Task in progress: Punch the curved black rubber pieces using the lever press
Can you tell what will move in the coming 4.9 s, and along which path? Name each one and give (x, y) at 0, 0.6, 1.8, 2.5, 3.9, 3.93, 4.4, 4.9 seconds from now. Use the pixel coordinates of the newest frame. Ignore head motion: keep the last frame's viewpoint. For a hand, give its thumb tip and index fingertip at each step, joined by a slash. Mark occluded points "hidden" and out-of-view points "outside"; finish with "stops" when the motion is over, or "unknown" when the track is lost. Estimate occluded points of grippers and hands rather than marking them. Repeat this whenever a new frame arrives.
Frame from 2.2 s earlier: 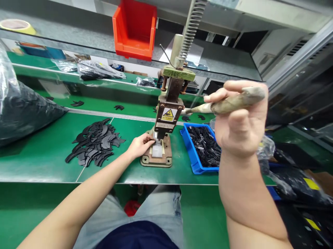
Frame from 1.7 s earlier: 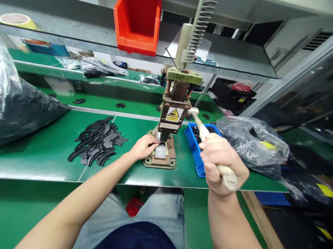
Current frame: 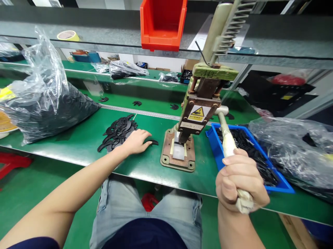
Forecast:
curved black rubber piece: (153, 142) (155, 135) (178, 140) (177, 143) stops
curved black rubber piece: hidden hidden hidden (129, 134) (170, 136) (171, 136) (172, 139) (172, 141)
left hand: (152, 144)/(152, 139) (159, 140)/(154, 141) (180, 144)/(179, 142) (132, 140)/(133, 130) (175, 139)/(168, 139) (175, 140)/(168, 140) (176, 141)/(170, 141) (178, 142)/(171, 143)
right hand: (223, 177)/(227, 183) (223, 178)/(226, 184) (224, 175)/(227, 184) (224, 174)/(227, 182) (225, 177)/(227, 183) (226, 177)/(227, 183) (227, 179)/(228, 184) (237, 174)/(238, 175)

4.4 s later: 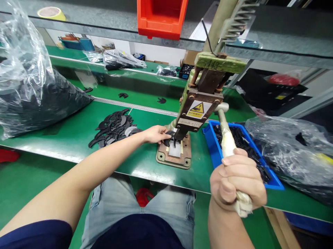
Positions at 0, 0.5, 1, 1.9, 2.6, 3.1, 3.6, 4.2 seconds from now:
tape-wrapped press lever: (228, 144) (233, 144) (332, 101) stops
small black plastic clip: (174, 142) (175, 142) (168, 152) (172, 164) (177, 171) hidden hidden hidden
curved black rubber piece: (174, 140) (174, 140) (166, 154) (166, 168) (172, 180) hidden hidden hidden
curved black rubber piece: (169, 136) (169, 138) (160, 146) (168, 153) (169, 161) hidden hidden hidden
left hand: (173, 138)/(167, 138) (175, 139)/(168, 140) (167, 147)/(158, 148) (169, 155)/(158, 163) (173, 165)/(169, 167) (164, 163)/(159, 167) (163, 163)/(159, 167) (164, 167)/(160, 169)
right hand: (226, 181)/(226, 184) (239, 177)/(238, 177) (182, 153)/(185, 143) (171, 164)/(170, 161) (181, 171)/(178, 167) (238, 110)/(242, 107) (236, 123)/(238, 119) (224, 157)/(226, 153)

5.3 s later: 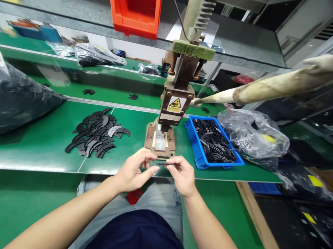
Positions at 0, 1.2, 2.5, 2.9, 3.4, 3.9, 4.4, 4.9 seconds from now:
tape-wrapped press lever: (255, 91) (226, 119) (202, 132) (203, 132) (204, 133) (202, 130) stops
small black plastic clip: (161, 163) (161, 135) stops
curved black rubber piece: hidden hidden (143, 132) (150, 127) (157, 131) (160, 134) stops
curved black rubber piece: hidden hidden hidden hidden hidden (116, 128) (118, 127) (144, 128)
left hand: (155, 168)/(156, 160) (159, 136)/(161, 137) (143, 135)/(143, 132) (154, 131)/(147, 131) (163, 135)/(158, 135) (156, 139)/(156, 138) (119, 129)/(120, 126) (145, 129)/(142, 132)
right hand: (168, 166)/(167, 162) (242, 127)/(233, 134) (200, 162)/(200, 166) (201, 164)/(199, 167) (202, 163)/(200, 167) stops

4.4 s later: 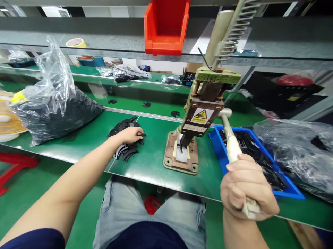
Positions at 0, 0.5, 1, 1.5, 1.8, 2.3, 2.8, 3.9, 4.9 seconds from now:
tape-wrapped press lever: (233, 147) (232, 148) (233, 149) (232, 147) (246, 144) (305, 108) stops
small black plastic clip: (182, 147) (182, 147) (182, 147) (182, 147) (181, 147) (179, 159) (180, 166) (185, 174) hidden
curved black rubber piece: (181, 145) (181, 145) (181, 145) (181, 145) (181, 145) (176, 158) (174, 166) (182, 184) hidden
curved black rubber piece: (142, 135) (166, 139) (175, 142) (175, 142) (175, 143) (162, 157) (164, 163) (179, 171) hidden
left hand: (142, 137)/(143, 135) (167, 139)/(163, 141) (178, 143)/(172, 143) (180, 145)/(172, 144) (180, 145)/(173, 146) (174, 157)/(164, 158) (176, 164)/(164, 164) (183, 173)/(178, 175) (169, 168)/(165, 173)
right hand: (232, 184)/(230, 189) (234, 185)/(232, 190) (234, 186)/(232, 190) (233, 186)/(233, 191) (260, 182)/(262, 174) (178, 164)/(180, 155) (174, 168)/(172, 165) (191, 179)/(188, 175) unknown

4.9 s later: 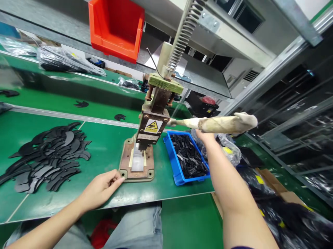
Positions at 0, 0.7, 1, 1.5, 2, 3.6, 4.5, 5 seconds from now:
tape-wrapped press lever: (211, 124) (211, 124) (211, 124) (211, 124) (211, 124) (176, 151) stops
small black plastic clip: hidden hidden hidden (181, 151) (152, 177) (138, 152) stops
curved black rubber piece: hidden hidden hidden hidden hidden hidden (84, 148) (112, 152)
left hand: (123, 179)/(118, 185) (122, 179)/(118, 184) (123, 180)/(118, 184) (123, 180)/(119, 184) (124, 188)/(125, 181) (133, 154)/(138, 154) (88, 148)/(88, 148) (115, 155)/(114, 153)

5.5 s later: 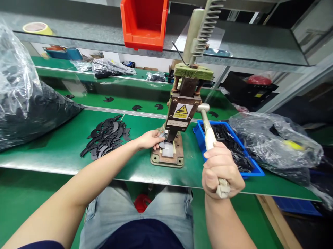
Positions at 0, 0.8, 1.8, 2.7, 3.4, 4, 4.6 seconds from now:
curved black rubber piece: hidden hidden (116, 144) (146, 155) (144, 149) (159, 138) (160, 139)
left hand: (168, 139)/(161, 139) (165, 139)/(163, 142) (118, 142)/(118, 142) (147, 162)/(150, 150) (142, 151)/(142, 151) (163, 138)/(159, 140) (166, 140)/(159, 140)

